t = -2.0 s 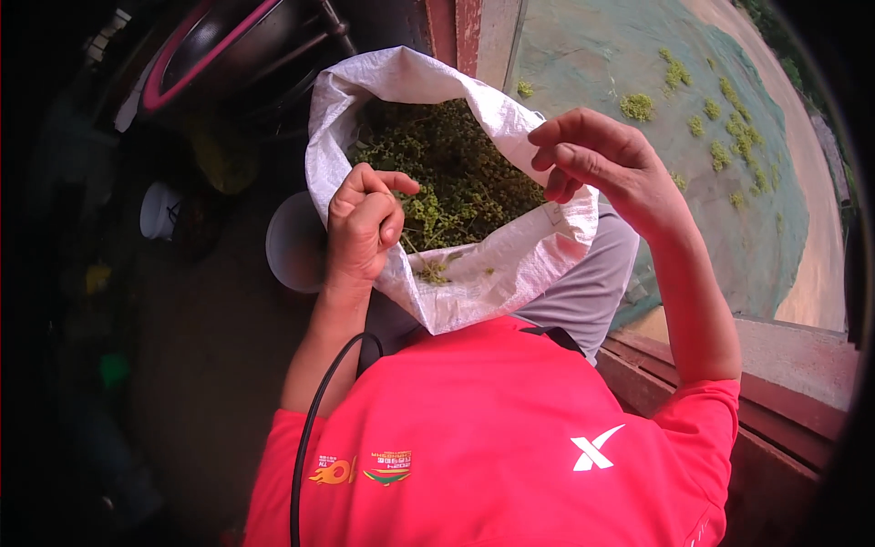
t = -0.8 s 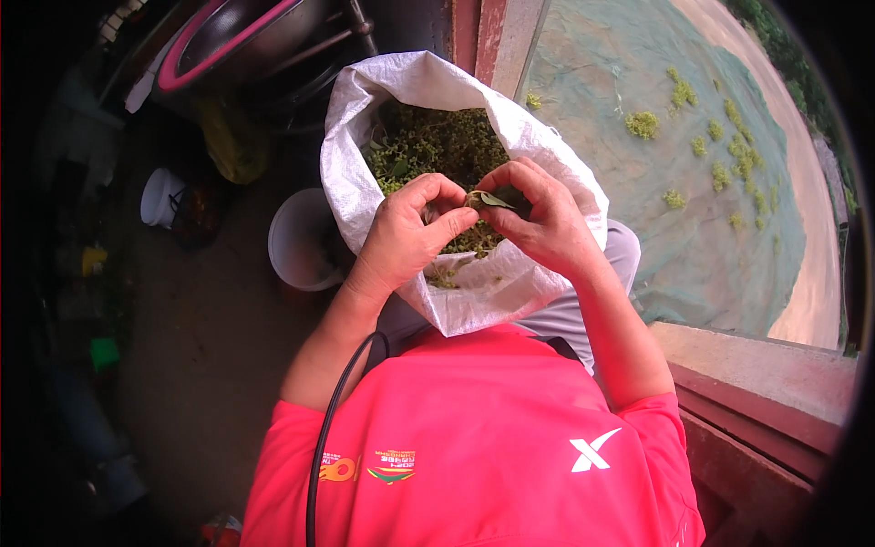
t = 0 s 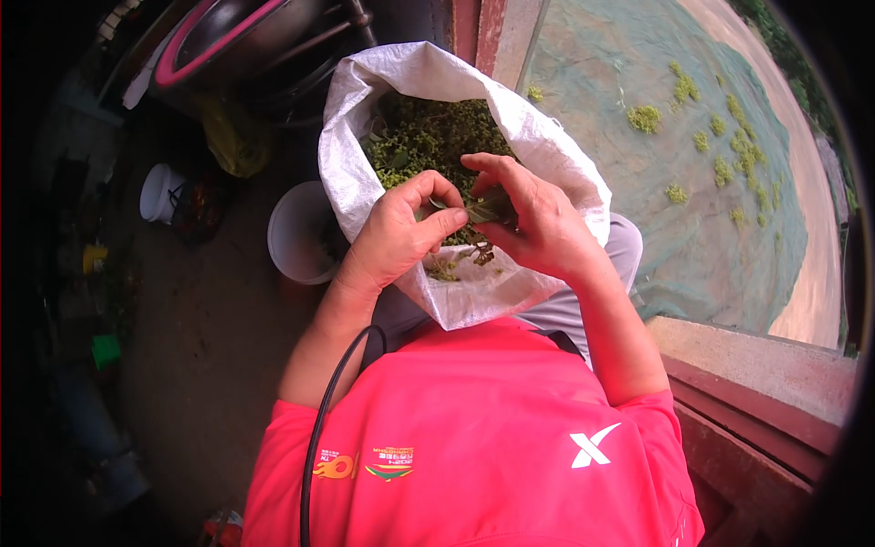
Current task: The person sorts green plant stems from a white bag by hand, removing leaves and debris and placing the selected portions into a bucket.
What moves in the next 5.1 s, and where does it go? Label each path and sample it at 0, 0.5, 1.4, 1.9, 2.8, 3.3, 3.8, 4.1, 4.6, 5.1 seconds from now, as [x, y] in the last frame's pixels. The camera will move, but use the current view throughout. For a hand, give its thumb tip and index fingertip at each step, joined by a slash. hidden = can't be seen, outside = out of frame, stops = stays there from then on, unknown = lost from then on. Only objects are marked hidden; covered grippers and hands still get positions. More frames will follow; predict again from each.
bunch of green leaves: [432, 209] [373, 200] [368, 208] [395, 199] [401, 200] [414, 188] [426, 176] [420, 184] [431, 187] [419, 213]
branched green berry sprig: hidden hidden hidden hidden hidden hidden [527, 178] [511, 166] [574, 145] [586, 133]
left hand: [464, 212]/[458, 209] [368, 180]/[368, 173] [348, 174]/[374, 196] [403, 175]/[426, 171] [406, 190]/[417, 183] [471, 193]/[465, 177] [439, 168]/[436, 166] [429, 178]/[437, 163] [446, 184]/[448, 176] [426, 195]/[426, 186]
right hand: [487, 225]/[476, 162] [501, 204]/[493, 173] [444, 188]/[434, 167] [467, 169]/[466, 163] [522, 203]/[509, 167] [525, 198]/[523, 176] [531, 185]/[524, 166] [531, 170]/[526, 158] [605, 142]/[596, 129] [646, 105]/[621, 101]

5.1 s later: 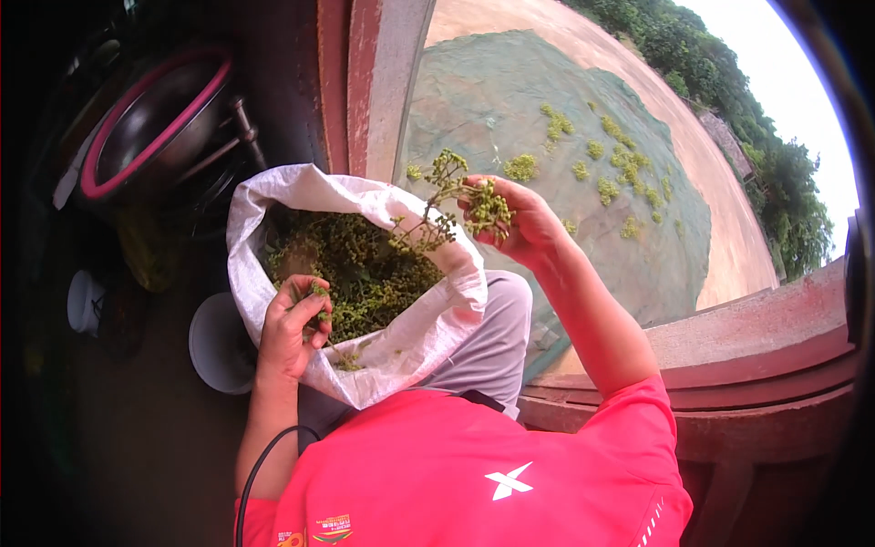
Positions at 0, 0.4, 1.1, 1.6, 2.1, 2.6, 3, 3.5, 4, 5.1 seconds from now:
bunch of green leaves: [317, 309] [318, 287] [312, 306] [318, 303] [320, 302] [323, 305] [330, 308] [330, 304] [322, 302] [341, 308]
leafy green twig: hidden hidden hidden hidden hidden [373, 243] [332, 303] hidden hidden hidden
left hand: [321, 292]/[319, 284] [328, 279]/[326, 271] [304, 273]/[326, 284] [318, 277]/[333, 281] [325, 282]/[335, 276] [328, 284]/[339, 282] [333, 293]/[343, 286] [323, 299]/[326, 283] [316, 282]/[325, 278] [328, 297]/[328, 276]
right hand: [506, 164]/[483, 166] [561, 109]/[544, 104] [418, 275]/[413, 264] [429, 291]/[421, 281] [395, 249]/[392, 243] [400, 247]/[402, 242] [366, 296]/[362, 283] [375, 254]/[366, 247] [346, 280]/[336, 269] [371, 245]/[374, 250]

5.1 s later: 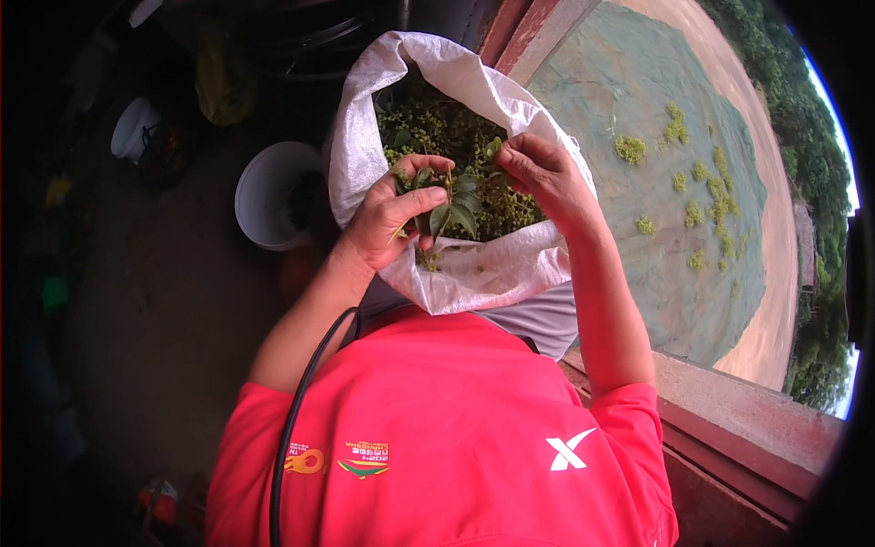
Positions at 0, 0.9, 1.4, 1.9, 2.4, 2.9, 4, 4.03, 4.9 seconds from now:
bunch of green leaves: [444, 204] [428, 217] [433, 239] [419, 211] [428, 225] [422, 221] [443, 241] [445, 240] [441, 247]
leafy green twig: hidden hidden hidden [438, 128] [446, 135] [429, 149] hidden hidden hidden
left hand: [437, 186]/[442, 165] [435, 183]/[447, 183] [454, 212]/[467, 210] [425, 178]/[437, 175] [445, 180]/[436, 162] [431, 187]/[425, 179] [448, 193]/[454, 202] [445, 190]/[454, 198] [453, 227]/[451, 222]
right hand: [501, 153]/[498, 160] [459, 182]/[453, 173] [406, 136]/[416, 121] [478, 170]/[480, 165] [478, 203]/[482, 194] [451, 182]/[446, 167] [457, 221]/[462, 225] [455, 219]/[461, 223] [408, 112]/[405, 106]

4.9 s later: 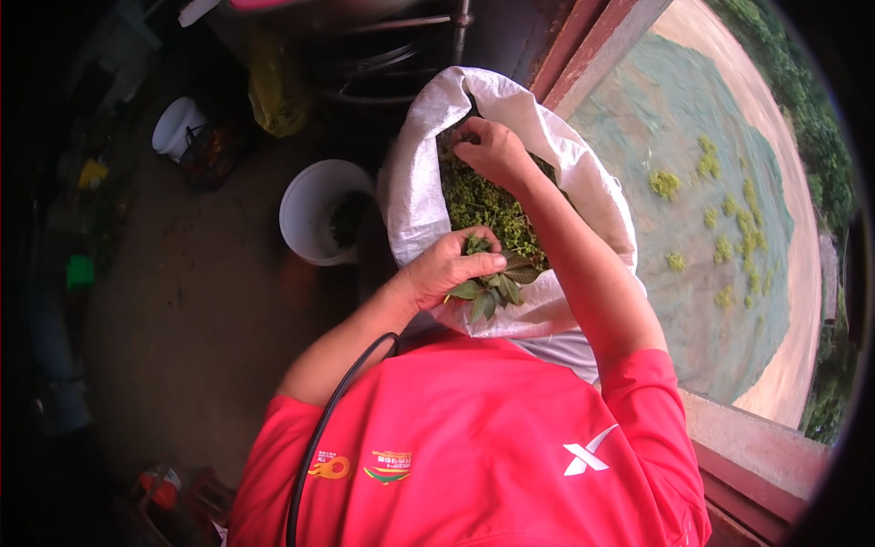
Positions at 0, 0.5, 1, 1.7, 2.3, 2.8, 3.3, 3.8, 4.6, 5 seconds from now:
bunch of green leaves: [489, 279] [491, 264] [486, 292] [490, 286] [482, 267] [491, 240] [322, 157] [337, 209] hidden hidden
small green berry sprig: hidden [557, 186] [535, 193] hidden hidden hidden hidden hidden hidden hidden
green berry cluster: hidden hidden hidden hidden hidden hidden hidden hidden [506, 181] [541, 206]
left hand: [503, 261]/[500, 256] [498, 247]/[493, 242] [501, 274]/[504, 265] [503, 270]/[518, 254] [490, 241]/[507, 245] [484, 210]/[502, 212] [313, 140]/[315, 139] [326, 183]/[323, 182] [461, 182]/[466, 175] [499, 207]/[504, 195]
right hand: [462, 146]/[459, 139] [572, 187]/[569, 189] [531, 183]/[538, 167] [724, 182]/[726, 153] [480, 162]/[474, 154] [516, 210]/[514, 201] [558, 211]/[553, 207] [509, 175]/[505, 153] [529, 208]/[523, 200] [561, 220]/[560, 216]

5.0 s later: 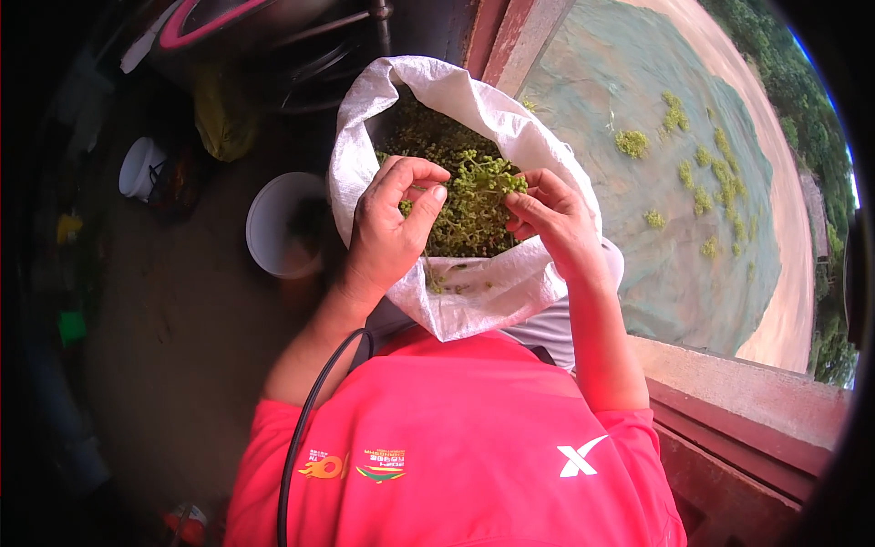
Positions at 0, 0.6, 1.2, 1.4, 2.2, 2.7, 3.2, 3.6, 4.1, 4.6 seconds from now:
green berry cluster: [487, 183] [479, 210] [477, 205] [501, 199] [786, 127] hidden hidden hidden hidden hidden
small bunch of green leaves: hidden hidden [406, 176] [407, 185] [409, 211] [410, 227] hidden hidden hidden hidden
large green berry cluster: hidden hidden hidden hidden hidden hidden hidden hidden [499, 191] [524, 205]
left hand: [438, 192]/[441, 178] [456, 204]/[454, 197] [399, 173]/[400, 164] [394, 181]/[404, 170] [408, 187]/[417, 202] [413, 198]/[422, 197] [425, 207]/[432, 209] [426, 209]/[432, 209] [430, 211]/[435, 211] [432, 210]/[439, 211]
right hand: [509, 194]/[510, 190] [498, 212]/[497, 210] [517, 202]/[510, 201] [544, 195]/[529, 193] [777, 144]/[772, 140] [509, 244]/[493, 200] [524, 194]/[521, 187] [520, 199]/[520, 182] [521, 214]/[516, 193] [542, 215]/[538, 197]

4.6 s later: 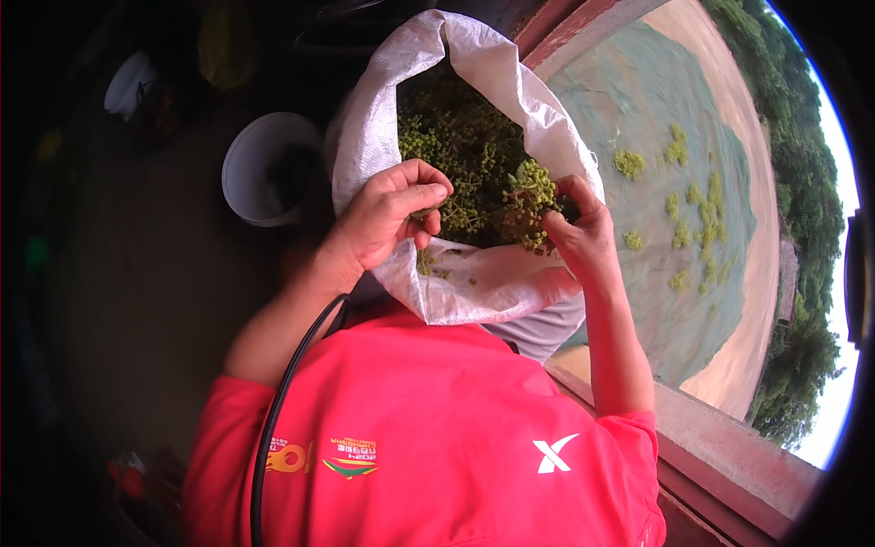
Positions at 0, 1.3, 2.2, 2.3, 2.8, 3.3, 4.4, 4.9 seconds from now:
small bunch of green leaves: hidden [457, 152] [434, 178] [443, 178] [404, 180] [388, 170] [394, 185] [404, 184]
large green berry cluster: [530, 202] [538, 218] [577, 213] [596, 219] [769, 156] hidden hidden hidden
left hand: [441, 185]/[446, 188] [453, 158]/[453, 155] [430, 175]/[452, 158] [435, 173]/[460, 158] [402, 174]/[426, 155] [379, 138]/[406, 155] [401, 149]/[403, 169] [403, 150]/[410, 173]
right hand: [547, 217]/[547, 198] [580, 215]/[575, 194] [624, 228]/[604, 190] [625, 228]/[613, 197] [794, 206]/[799, 220] [523, 215]/[514, 184] [493, 193]/[501, 187] [495, 181]/[507, 140]

